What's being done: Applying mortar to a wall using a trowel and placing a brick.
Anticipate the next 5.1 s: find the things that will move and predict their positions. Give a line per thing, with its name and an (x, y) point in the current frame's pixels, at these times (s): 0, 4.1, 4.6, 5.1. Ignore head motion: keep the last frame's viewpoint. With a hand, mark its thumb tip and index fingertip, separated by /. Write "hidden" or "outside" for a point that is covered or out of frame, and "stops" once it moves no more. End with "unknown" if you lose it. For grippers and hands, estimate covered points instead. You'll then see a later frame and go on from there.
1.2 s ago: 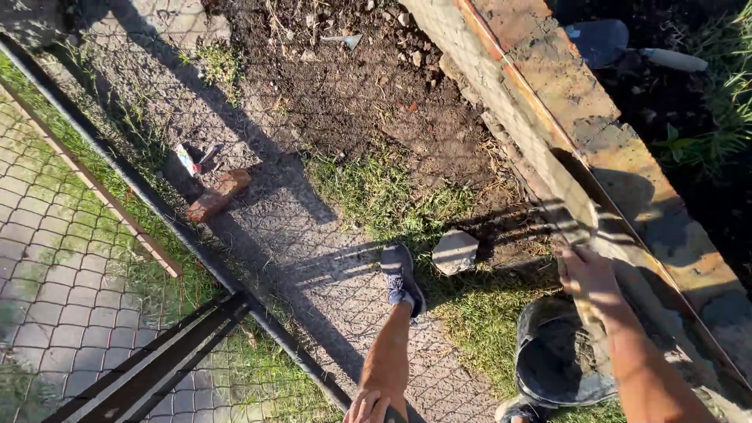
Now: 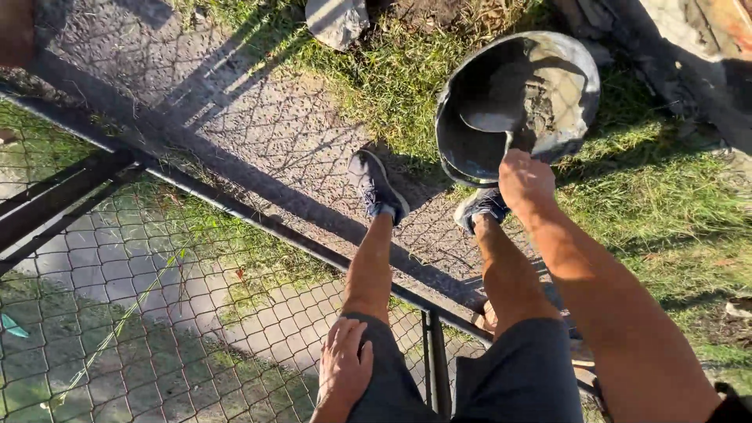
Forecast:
steel trowel with wooden handle: (493, 120) outside outside outside
right hand: (509, 170)/(519, 159) outside outside outside

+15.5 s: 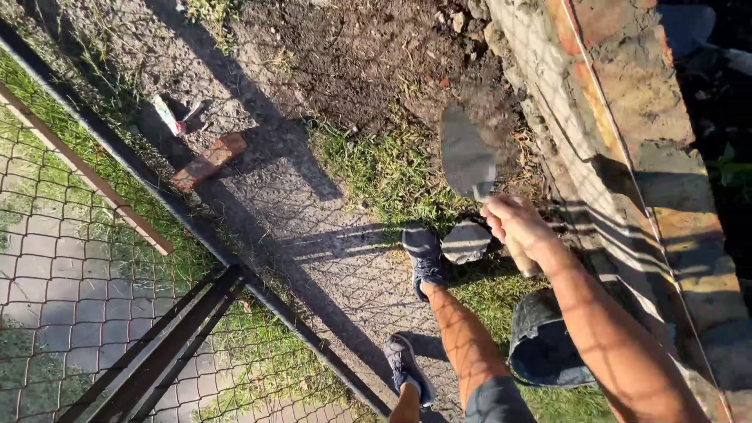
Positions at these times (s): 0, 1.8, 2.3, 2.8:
steel trowel with wooden handle: (472, 165) outside (561, 385) (563, 362)
right hand: (493, 193)/(487, 208) outside outside/(564, 422) (573, 399)/(572, 395)

